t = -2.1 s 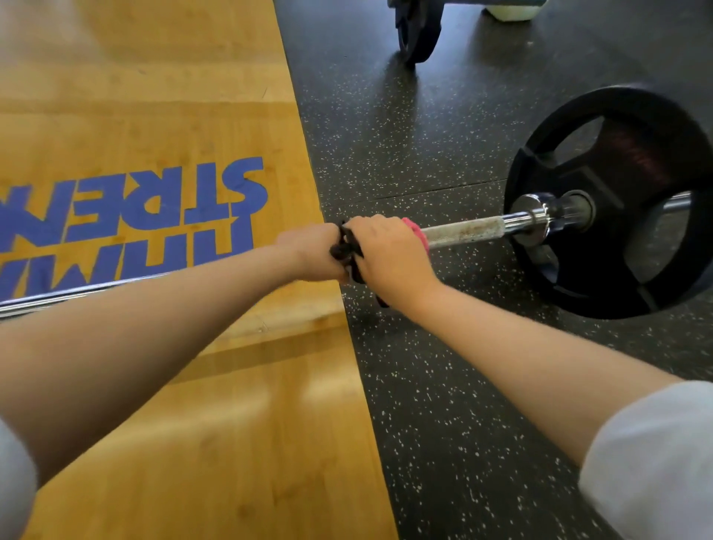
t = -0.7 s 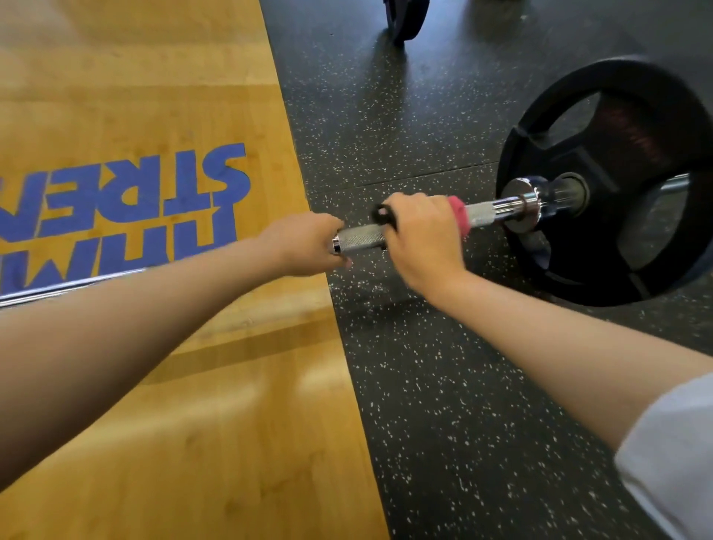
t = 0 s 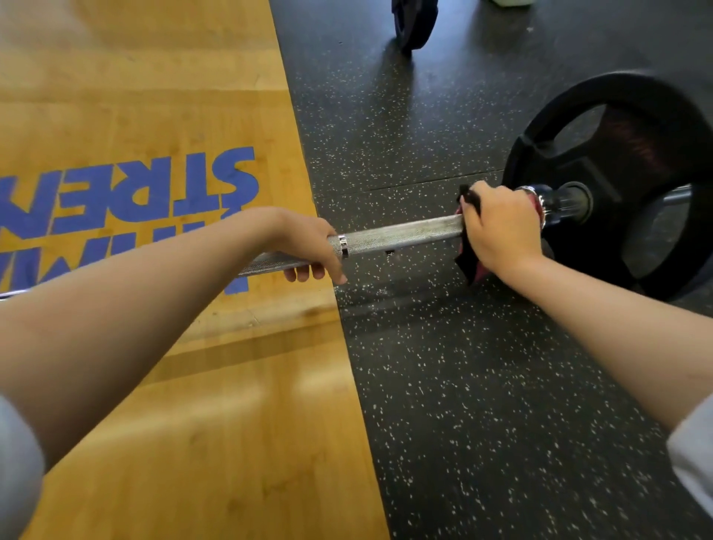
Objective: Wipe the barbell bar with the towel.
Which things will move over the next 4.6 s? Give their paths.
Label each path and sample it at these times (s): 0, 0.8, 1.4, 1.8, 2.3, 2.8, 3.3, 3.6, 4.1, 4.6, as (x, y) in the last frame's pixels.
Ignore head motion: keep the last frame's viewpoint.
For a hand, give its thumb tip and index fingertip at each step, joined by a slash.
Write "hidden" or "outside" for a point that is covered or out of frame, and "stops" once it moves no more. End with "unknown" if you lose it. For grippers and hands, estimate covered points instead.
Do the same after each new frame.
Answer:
pink towel with black trim: (472, 239) (412, 250) (376, 247) (361, 248) (296, 190) outside hidden hidden hidden hidden
barbell with large black plates: (267, 262) (208, 264) outside stops
left hand: (340, 282)/(331, 270) (356, 252)/(342, 240) (391, 257)/(380, 244) (365, 233)/(352, 243) (283, 170)/(294, 162) outside unknown
right hand: (466, 195)/(475, 203) (405, 216)/(415, 213) (378, 203)/(375, 203) (354, 189)/(348, 192) (291, 104)/(292, 103) unknown

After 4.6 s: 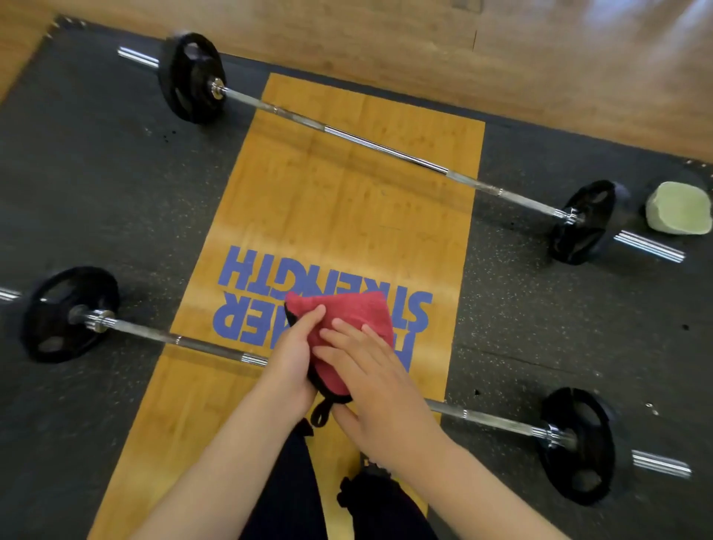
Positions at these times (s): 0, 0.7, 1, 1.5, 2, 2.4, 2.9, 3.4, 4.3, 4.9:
pink towel with black trim: (340, 323) (15, 131) (46, 59) outside outside outside outside (218, 63) (232, 97) (263, 104)
left hand: (328, 306)/(345, 319) outside/(58, 123) outside/(56, 29) outside outside outside outside (209, 55)/(212, 56) (232, 103)/(227, 98) (223, 91)/(227, 95)
right hand: (337, 406)/(310, 347) (14, 241)/outside outside outside outside outside outside (232, 66)/(231, 54) (241, 81)/(238, 82) (241, 105)/(243, 97)

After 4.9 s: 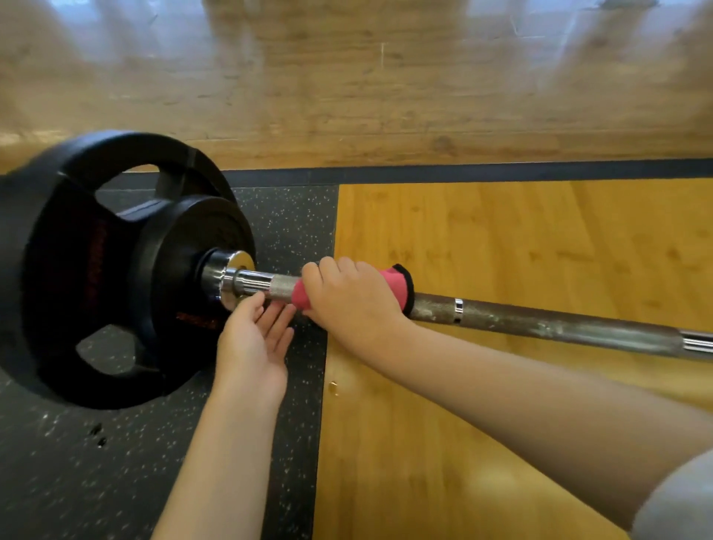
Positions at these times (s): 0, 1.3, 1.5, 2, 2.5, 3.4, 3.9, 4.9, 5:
pink towel with black trim: (384, 288) (427, 315) (455, 320) (457, 316) (396, 303) (356, 271) (358, 268) (411, 225) (426, 235)
barbell with large and small black plates: (568, 327) (610, 343) (629, 348) (583, 339) (606, 345) (486, 332) stops
left hand: (263, 293)/(272, 292) (288, 315)/(306, 292) (287, 319)/(304, 293) (294, 301)/(300, 283) (285, 313)/(294, 296) (352, 283)/(363, 234) (331, 264)/(356, 230) (369, 236)/(378, 217) (386, 274)/(409, 257)
right hand: (316, 304)/(324, 285) (438, 340)/(438, 303) (434, 321)/(445, 284) (331, 312)/(343, 265) (382, 313)/(395, 287) (333, 360)/(334, 252) (400, 242)/(392, 221) (442, 214)/(451, 198) (447, 232)/(431, 191)

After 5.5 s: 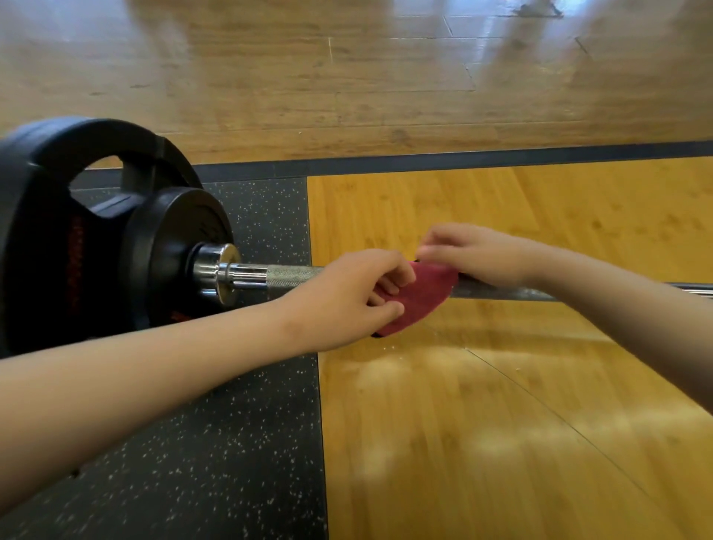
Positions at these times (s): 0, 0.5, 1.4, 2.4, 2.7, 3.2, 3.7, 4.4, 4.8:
pink towel with black trim: (418, 294) (393, 291) (312, 301) (352, 295) (427, 294) (320, 293) (369, 294) (421, 293) (311, 297)
barbell with large and small black plates: (513, 291) (513, 291) (519, 288) (525, 301) (557, 301) (519, 304) (547, 303) (563, 307) (533, 306)
left hand: (402, 301)/(414, 280) (297, 303)/(305, 233) (276, 305)/(277, 275) (276, 317)/(288, 285) (281, 293)/(281, 271) (294, 306)/(282, 281) (280, 297)/(283, 282) (284, 318)/(306, 285) (277, 290)/(279, 248)
right hand: (414, 254)/(410, 266) (401, 301)/(407, 273) (321, 275)/(316, 268) (366, 276)/(367, 275) (424, 266)/(435, 268) (321, 271)/(326, 272) (363, 260)/(372, 264) (426, 265)/(426, 259) (319, 289)/(325, 283)

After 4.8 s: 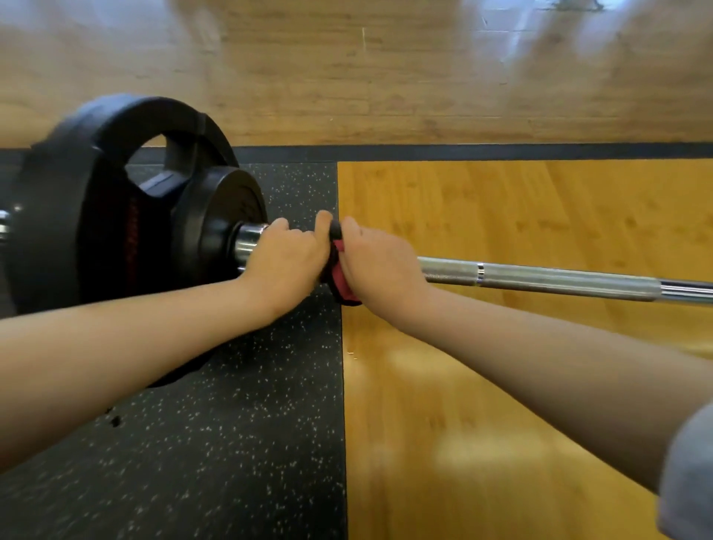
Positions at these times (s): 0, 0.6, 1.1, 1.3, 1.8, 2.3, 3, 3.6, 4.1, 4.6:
pink towel with black trim: (342, 271) (445, 270) (346, 274) (398, 275) (347, 277) (432, 275) (356, 273) (369, 286) (404, 281) (339, 287)
barbell with large and small black plates: (568, 282) (585, 282) (540, 282) (557, 284) (562, 284) (580, 286) (558, 286) (559, 287) (566, 289) (556, 290)
left hand: (309, 263)/(314, 222) (334, 280)/(340, 258) (330, 270)/(334, 226) (326, 291)/(333, 258) (327, 263)/(328, 214) (322, 291)/(335, 270) (332, 293)/(330, 248) (327, 268)/(332, 219) (324, 299)/(334, 269) (325, 272)/(337, 199)
right hand: (350, 264)/(357, 257) (443, 243)/(455, 247) (346, 241)/(356, 246) (394, 242)/(405, 247) (342, 237)/(355, 245) (425, 240)/(439, 245) (347, 241)/(360, 246) (355, 239)/(372, 251) (394, 241)/(412, 250) (332, 246)/(342, 246)

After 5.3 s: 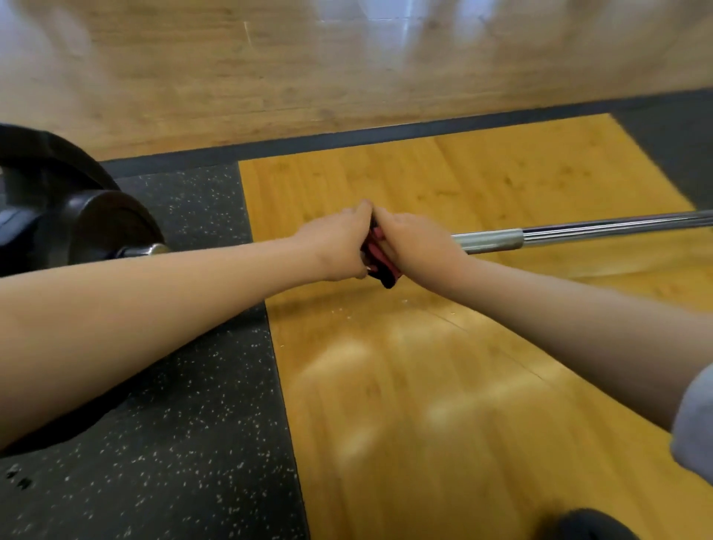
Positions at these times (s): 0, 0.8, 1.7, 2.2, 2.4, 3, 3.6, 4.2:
pink towel with black trim: (380, 254) (379, 260) (387, 255) (488, 242) (406, 254) (477, 245) (386, 256) (455, 248)
barbell with large and small black plates: (568, 232) (584, 228) (588, 230) (617, 229) (600, 231) (609, 232) (596, 233) (602, 234)
left hand: (369, 272)/(370, 220) (368, 254)/(355, 245) (385, 270)/(372, 267) (377, 258)/(372, 247) (376, 283)/(371, 274) (377, 272)/(370, 247) (379, 285)/(372, 277) (371, 272)/(365, 256)
right hand: (371, 232)/(374, 218) (375, 229)/(386, 241) (389, 231)/(397, 240) (485, 220)/(495, 230) (405, 235)/(413, 242) (477, 227)/(481, 233) (385, 234)/(395, 243) (454, 223)/(463, 231)

